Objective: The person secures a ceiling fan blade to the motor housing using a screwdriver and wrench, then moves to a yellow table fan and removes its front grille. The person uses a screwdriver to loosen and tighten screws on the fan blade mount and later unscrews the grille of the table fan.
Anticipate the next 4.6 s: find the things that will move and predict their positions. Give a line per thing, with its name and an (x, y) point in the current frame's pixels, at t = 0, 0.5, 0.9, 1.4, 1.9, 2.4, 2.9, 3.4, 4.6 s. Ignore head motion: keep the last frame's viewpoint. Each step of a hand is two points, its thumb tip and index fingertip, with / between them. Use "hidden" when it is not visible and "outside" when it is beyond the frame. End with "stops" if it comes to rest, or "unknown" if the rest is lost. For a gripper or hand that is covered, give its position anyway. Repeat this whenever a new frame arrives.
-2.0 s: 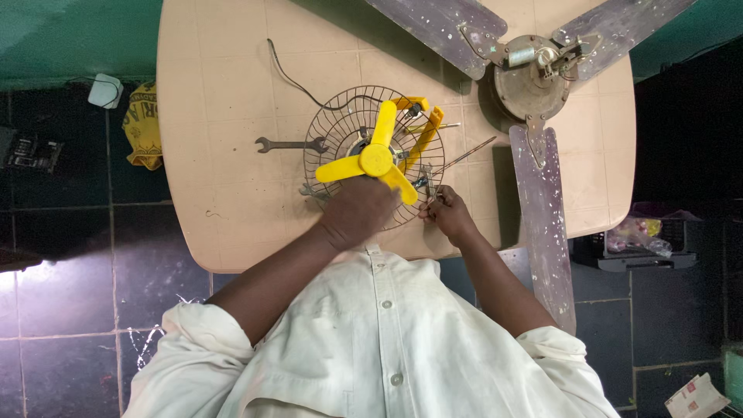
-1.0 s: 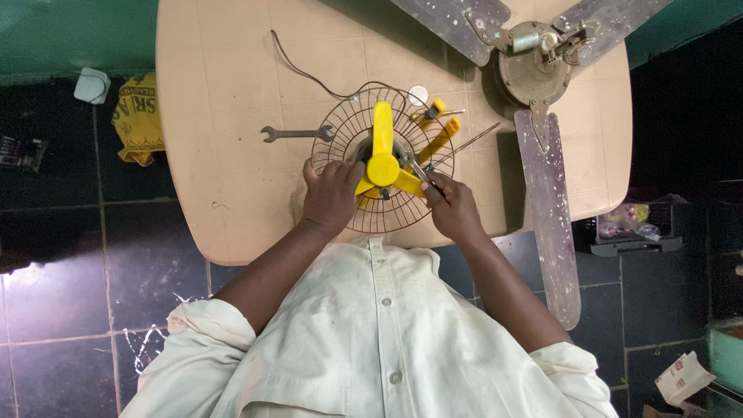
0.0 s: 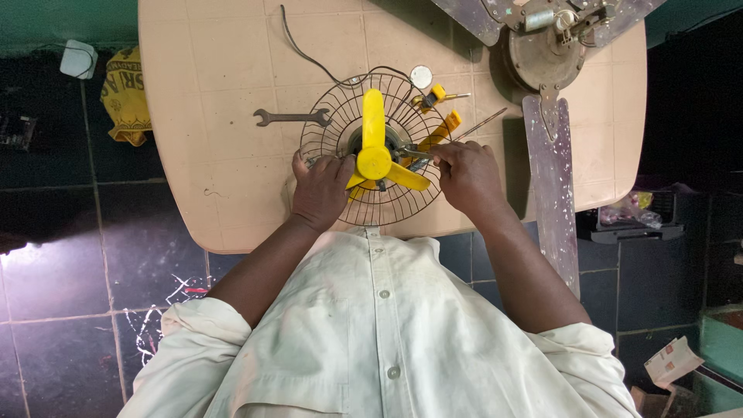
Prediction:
yellow table fan with wire grille: (374, 156) (373, 158) (375, 160) (374, 160) (373, 156) (368, 133) (368, 133) (368, 133) (372, 149)
small silver wrench: (419, 154) (417, 156) (420, 153) (437, 140) (441, 145) (449, 135) (474, 126) (454, 128) (455, 131)
left hand: (344, 184)/(349, 157) (343, 185)/(349, 158) (345, 184)/(351, 159) (344, 186)/(348, 161) (348, 197)/(335, 164) (308, 171)/(310, 162) (299, 169)/(295, 164) (314, 126)/(305, 110) (348, 190)/(315, 142)
right hand: (444, 163)/(429, 154) (435, 161)/(430, 155) (437, 166)/(434, 166) (418, 148)/(413, 144) (425, 152)/(422, 146) (433, 137)/(431, 132) (451, 129)/(450, 123) (440, 135)/(441, 138) (445, 141)/(439, 132)

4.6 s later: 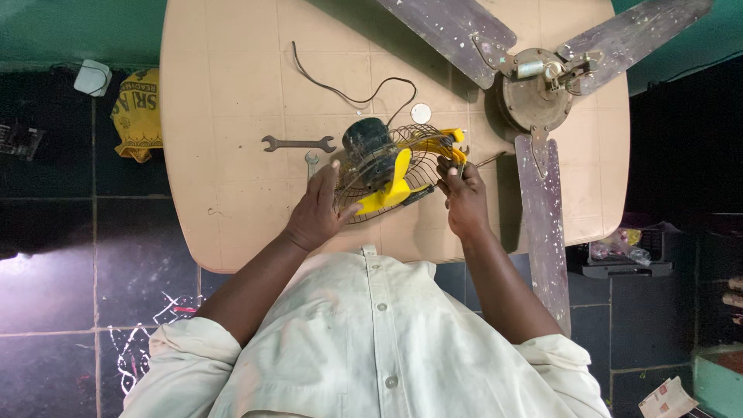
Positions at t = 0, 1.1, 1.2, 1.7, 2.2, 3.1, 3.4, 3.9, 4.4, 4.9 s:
small silver wrench: (461, 160) (441, 142) (439, 142) (434, 148) (436, 150) (434, 148) (436, 150) (451, 153) (460, 162) (486, 151)
left hand: (359, 210)/(333, 163) (358, 204)/(322, 156) (358, 204)/(322, 155) (357, 205)/(321, 156) (356, 206)/(320, 155) (357, 205)/(322, 158) (356, 206)/(322, 158) (356, 206)/(320, 158) (355, 205)/(317, 158) (350, 197)/(316, 154)
right hand: (452, 169)/(446, 161) (436, 148)/(455, 115) (435, 149)/(456, 117) (431, 150)/(454, 116) (439, 149)/(453, 122) (450, 148)/(450, 115) (449, 147)/(451, 115) (455, 150)/(450, 143) (468, 145)/(460, 137) (481, 154)/(474, 145)

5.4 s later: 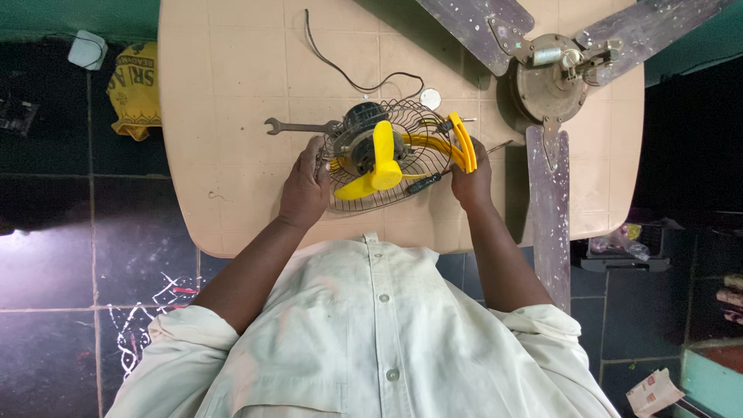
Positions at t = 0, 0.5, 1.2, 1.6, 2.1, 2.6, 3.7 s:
yellow table fan with wire grille: (380, 158) (381, 163) (379, 157) (383, 150) (390, 134) (382, 110) (327, 113)
black-handled screwdriver: (454, 170) (454, 170) (462, 177) (479, 199) (476, 199) (492, 197) (444, 185)
short silver wrench: (325, 154) (327, 156) (323, 153) (327, 147) (340, 146) (332, 131) hidden
left hand: (326, 168)/(317, 137) (327, 169)/(319, 140) (322, 168)/(314, 135) (331, 164)/(317, 126) (351, 165)/(316, 123) (330, 141)/(318, 124) (310, 143)/(287, 98)
right hand: (452, 165)/(465, 140) (448, 193)/(452, 182) (444, 191)/(442, 179) (473, 202)/(470, 186) (457, 192)/(467, 190) (488, 194)/(485, 186) (431, 155)/(420, 152)

